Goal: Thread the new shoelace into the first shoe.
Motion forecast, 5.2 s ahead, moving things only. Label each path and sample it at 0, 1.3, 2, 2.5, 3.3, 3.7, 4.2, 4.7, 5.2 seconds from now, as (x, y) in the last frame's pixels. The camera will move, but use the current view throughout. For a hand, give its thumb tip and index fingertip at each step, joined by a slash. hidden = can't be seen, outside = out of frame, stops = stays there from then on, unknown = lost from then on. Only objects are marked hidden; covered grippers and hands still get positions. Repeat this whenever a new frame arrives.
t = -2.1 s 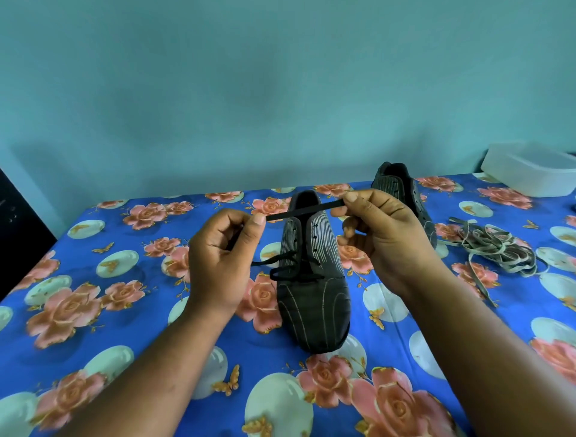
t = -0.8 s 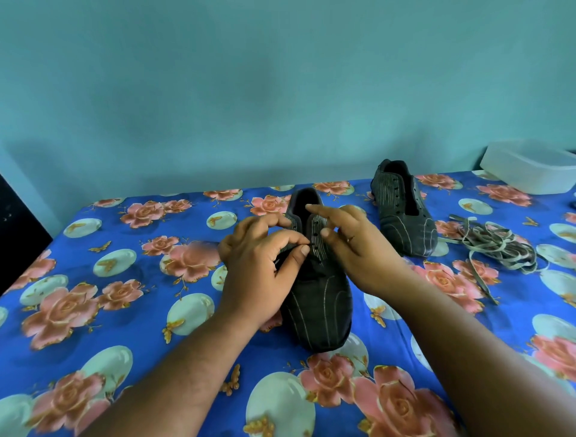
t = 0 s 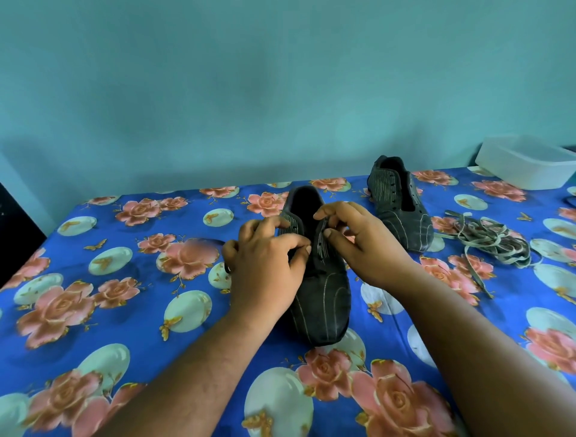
left hand: (303, 247)/(305, 243) (307, 248)/(309, 247) (306, 246)/(307, 245) (307, 247)/(307, 239) (310, 271)/(291, 222) (311, 275)/(291, 226) (309, 276)/(291, 234) (281, 241)/(284, 250) (275, 242)/(274, 253)
right hand: (328, 233)/(316, 217) (320, 251)/(317, 242) (319, 247)/(318, 244) (328, 233)/(327, 238) (320, 239)/(324, 236) (376, 203)/(378, 206) (322, 243)/(322, 232) (337, 230)/(338, 229) (342, 224)/(344, 232)

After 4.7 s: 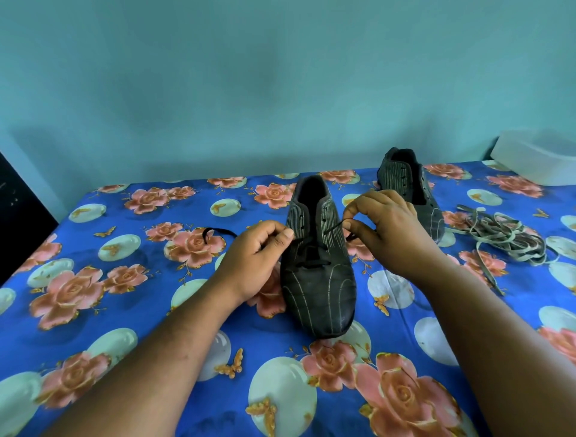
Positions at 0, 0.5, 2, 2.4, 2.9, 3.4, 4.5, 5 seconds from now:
black shoe with white stitching: (318, 261) (318, 261) (319, 261) (318, 260) (319, 267) (322, 274) stops
black shoelace: (313, 241) (311, 240) (321, 242) (323, 241) (313, 239) (315, 245) (300, 240) (305, 243)
left hand: (289, 232)/(292, 241) (283, 233)/(281, 244) (309, 226)/(295, 212) (315, 230)/(297, 213) (303, 232)/(283, 208) (309, 236)/(294, 211) (262, 215)/(268, 217) (294, 232)/(293, 231)
right hand: (346, 221)/(346, 221) (351, 216)/(353, 224) (363, 228)/(369, 227) (359, 229)/(363, 234) (319, 227)/(320, 226) (313, 243)/(318, 243) (334, 214)/(318, 206) (332, 218)/(318, 209)

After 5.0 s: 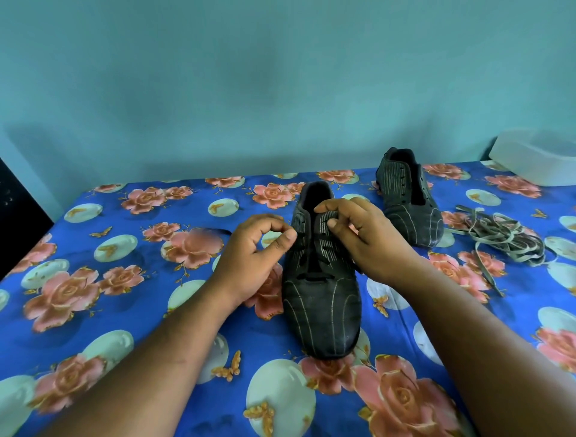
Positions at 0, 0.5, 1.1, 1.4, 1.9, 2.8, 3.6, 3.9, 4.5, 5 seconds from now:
black shoelace: (303, 243) (289, 237) (292, 239) (295, 240) (305, 247) (298, 250) (332, 229) (326, 225) (323, 220) (320, 230)
left hand: (293, 232)/(292, 232) (203, 200)/(208, 207) (243, 206)/(244, 208) (255, 210)/(253, 205) (290, 232)/(287, 229) (288, 217)/(292, 251) (311, 242)/(308, 242) (308, 234)/(304, 249) (297, 232)/(302, 238) (280, 230)/(281, 238)
right hand: (331, 218)/(317, 209) (330, 219)/(319, 214) (330, 222)/(319, 209) (329, 224)/(318, 208) (319, 237)/(317, 209) (306, 240)/(304, 241) (381, 174)/(377, 181) (410, 173)/(413, 194) (423, 167)/(424, 191) (430, 173)/(433, 183)

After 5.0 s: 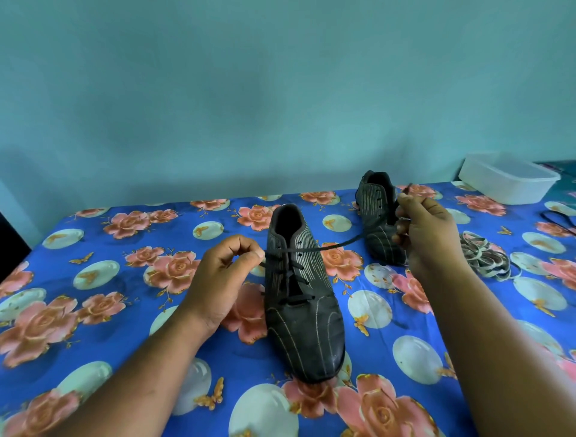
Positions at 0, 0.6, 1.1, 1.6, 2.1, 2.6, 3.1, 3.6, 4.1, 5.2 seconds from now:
black shoelace: (301, 251) (294, 246) (298, 251) (294, 251) (291, 253) (284, 264) (267, 275) (294, 264) (301, 270) (301, 269)
left hand: (261, 254)/(262, 261) (290, 253)/(289, 231) (292, 257)/(295, 248) (291, 254)/(291, 245) (284, 252)/(285, 254) (268, 239)/(270, 239) (222, 222)/(225, 222) (289, 250)/(287, 246) (286, 254)/(285, 254) (293, 258)/(297, 249)
right hand: (400, 196)/(403, 206) (294, 248)/(295, 248) (307, 240)/(301, 242) (301, 252)/(301, 249) (297, 254)/(300, 253) (304, 237)/(307, 251) (285, 277)/(282, 279) (308, 252)/(290, 229) (320, 250)/(308, 238) (309, 261)/(310, 249)

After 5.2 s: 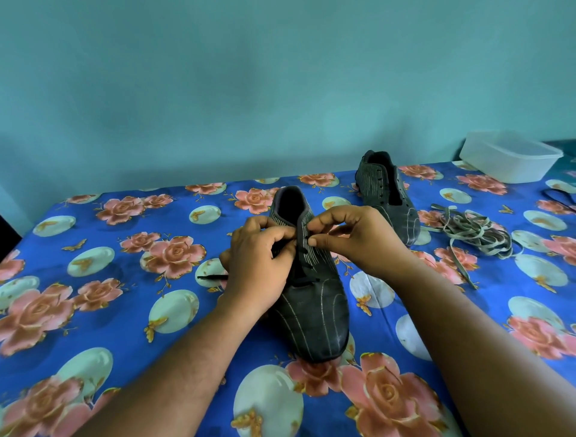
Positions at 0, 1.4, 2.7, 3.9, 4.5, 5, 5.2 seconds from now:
left hand: (293, 240)/(297, 231) (268, 230)/(276, 219) (275, 236)/(273, 244) (275, 240)/(272, 244) (267, 233)/(270, 246) (265, 238)/(259, 261) (261, 233)/(240, 264)
right hand: (310, 243)/(311, 230) (322, 219)/(323, 209) (317, 227)/(318, 226) (315, 231)/(313, 226) (320, 231)/(321, 226) (336, 219)/(336, 216) (346, 211)/(350, 208)

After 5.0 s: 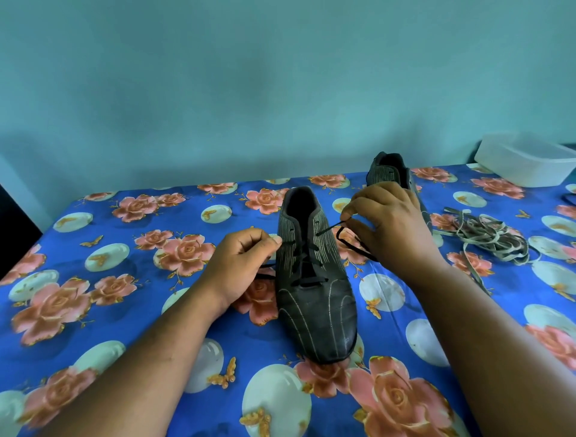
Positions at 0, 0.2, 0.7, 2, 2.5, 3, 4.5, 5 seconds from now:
black shoelace: (306, 242) (306, 243) (315, 250) (313, 244) (301, 246) (300, 246) (277, 243) (291, 249)
left hand: (276, 239)/(270, 262) (272, 234)/(251, 264) (277, 233)/(286, 204) (286, 238)/(292, 219) (285, 239)/(289, 221) (286, 240)/(289, 224) (224, 214)/(227, 211) (275, 231)/(274, 232)
right hand: (347, 221)/(347, 218) (357, 213)/(361, 210) (344, 260)/(355, 248) (327, 208)/(327, 211) (309, 231)/(308, 229) (302, 234)/(302, 235) (315, 228)/(305, 221) (313, 231)/(303, 221)

